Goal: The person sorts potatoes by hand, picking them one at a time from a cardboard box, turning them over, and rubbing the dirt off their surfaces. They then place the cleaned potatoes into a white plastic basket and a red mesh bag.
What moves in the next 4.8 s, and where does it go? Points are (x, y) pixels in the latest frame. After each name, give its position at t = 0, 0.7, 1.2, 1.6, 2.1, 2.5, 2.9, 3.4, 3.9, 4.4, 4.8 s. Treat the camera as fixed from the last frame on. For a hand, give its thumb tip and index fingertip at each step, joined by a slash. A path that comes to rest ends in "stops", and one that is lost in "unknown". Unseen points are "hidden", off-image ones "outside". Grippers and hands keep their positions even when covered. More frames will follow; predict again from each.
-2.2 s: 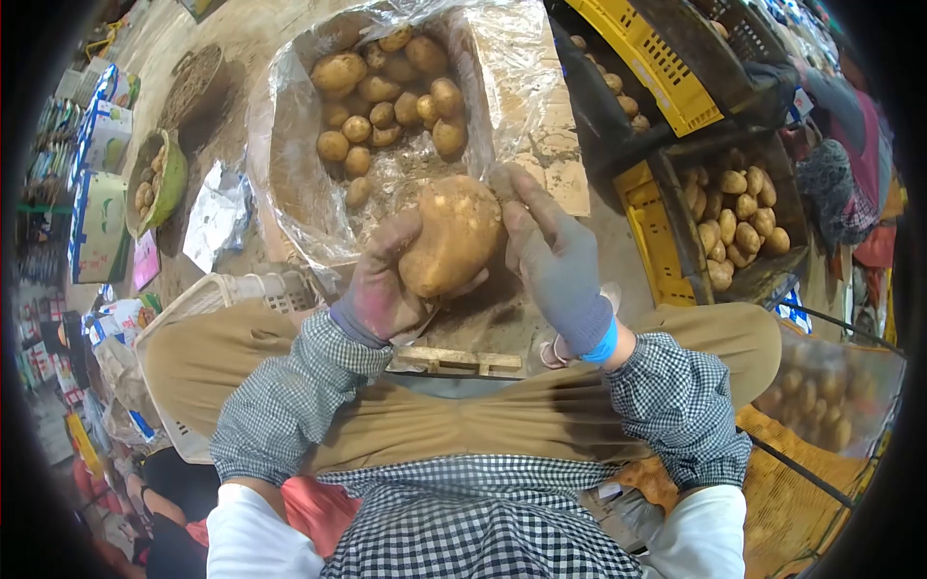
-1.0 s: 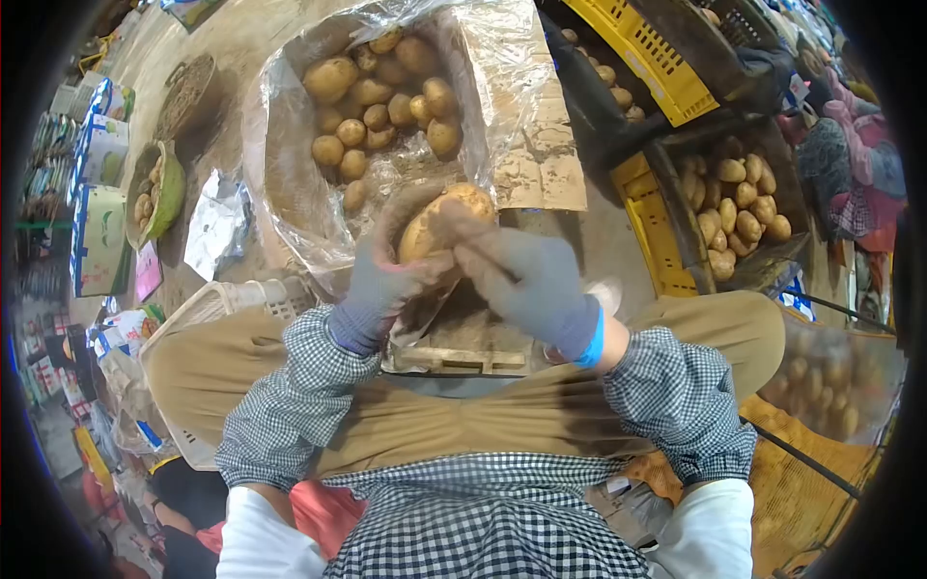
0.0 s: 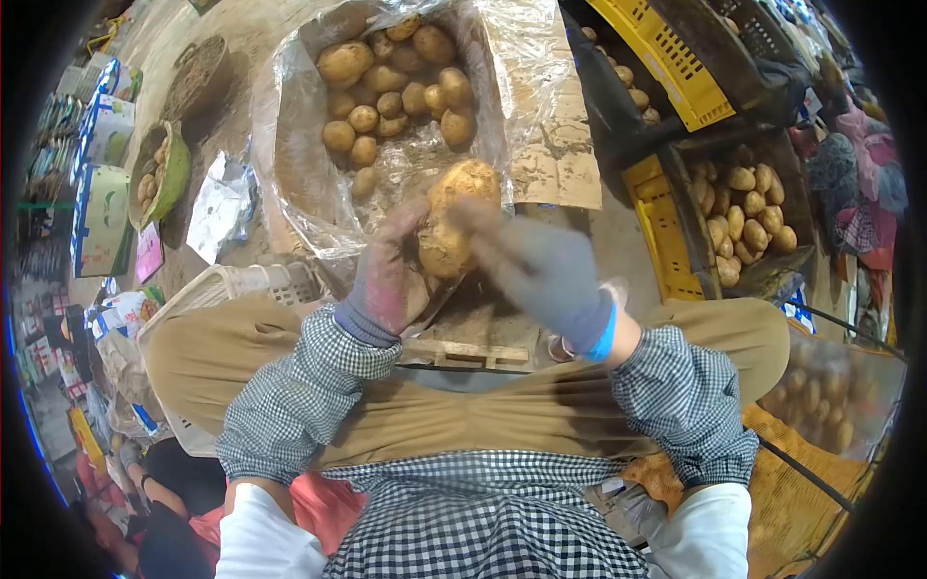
large oblong potato: (458, 219) (445, 226) (446, 228) (444, 229) (441, 218) (503, 193) (484, 205) (505, 196) (671, 156) hidden hidden
oval potato: (455, 87) (455, 87) (455, 87) (455, 87) (455, 87) (455, 87) (455, 87) (455, 87) (455, 87) (454, 79) (478, 105)
small muddy scraper: (465, 221) (487, 203) (487, 206) (513, 173) (542, 161) hidden hidden hidden hidden hidden (562, 110)
left hand: (453, 255)/(447, 191) (396, 199)/(456, 184) (398, 199)/(448, 183) (394, 200)/(454, 190) (394, 190)/(459, 185) (484, 261)/(458, 159) (487, 257)/(441, 163) (477, 258)/(465, 185) (476, 98)/(458, 79) (461, 74)/(445, 70) (458, 122)/(471, 93)
right hand: (474, 263)/(457, 224) (511, 237)/(503, 193) (511, 238)/(503, 194) (529, 210)/(511, 176) (545, 202)/(535, 160) (552, 185)/(513, 166) (515, 233)/(494, 173) (563, 200)/(526, 189) (712, 158)/(685, 151) (730, 185)/(724, 180) (584, 146)/(579, 109)

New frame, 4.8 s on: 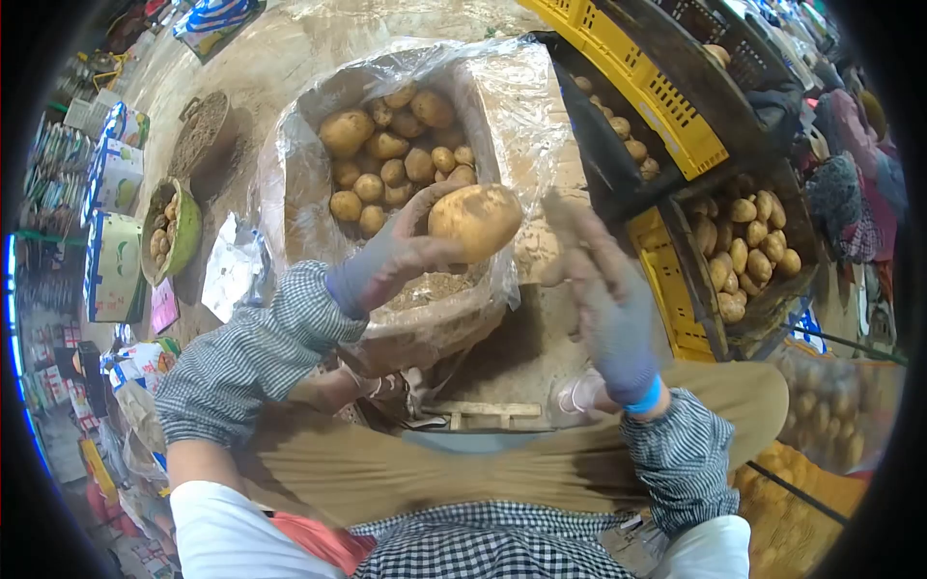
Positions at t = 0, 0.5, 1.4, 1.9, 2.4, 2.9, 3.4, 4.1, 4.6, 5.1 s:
oval potato: (475, 221) (464, 326) (459, 306) (454, 303) (454, 317) (466, 305) (461, 307) (452, 317) (452, 312) (452, 308)
small muddy scraper: (558, 217) (499, 295) (492, 276) (474, 292) (475, 294) (517, 265) (538, 234) (505, 290) (483, 307) (479, 296)
left hand: (457, 246)/(469, 194) (487, 372)/(459, 281) (477, 347)/(434, 271) (472, 341)/(434, 272) (470, 347)/(450, 289) (464, 337)/(449, 301) (413, 312)/(447, 273) (415, 332)/(426, 272) (419, 325)/(427, 280) (416, 314)/(436, 284)
right hand: (578, 258)/(574, 210) (512, 336)/(511, 280) (507, 315)/(497, 271) (509, 322)/(496, 281) (502, 322)/(494, 276) (524, 297)/(528, 248) (536, 297)/(536, 239) (523, 314)/(514, 263) (503, 338)/(491, 296) (498, 340)/(480, 308)

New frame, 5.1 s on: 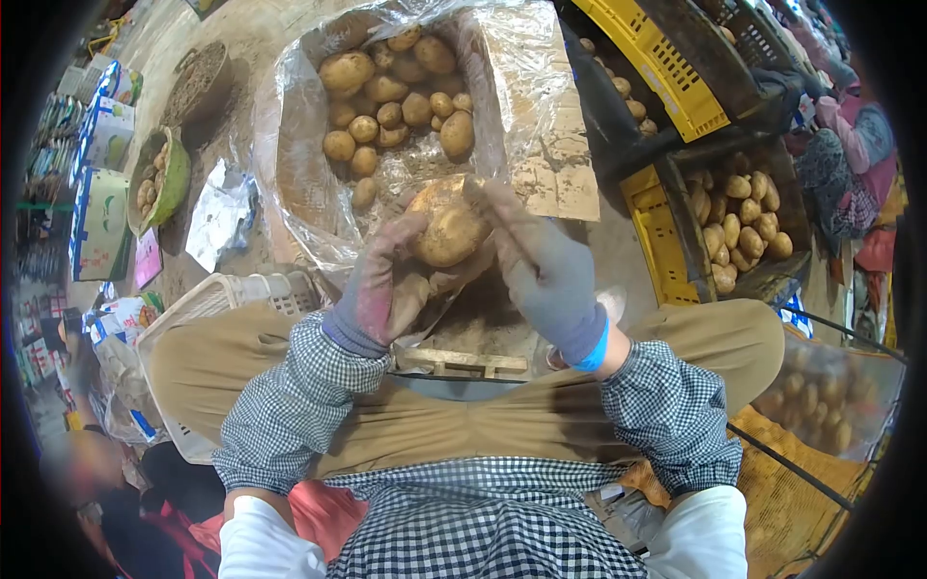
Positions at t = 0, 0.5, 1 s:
small muddy scraper: (479, 201) (460, 223) (434, 255)
left hand: (412, 220)/(433, 198) (392, 227)/(420, 209) (388, 218)/(418, 213)
right hand: (498, 251)/(480, 213) (486, 267)/(467, 225) (480, 289)/(460, 259)

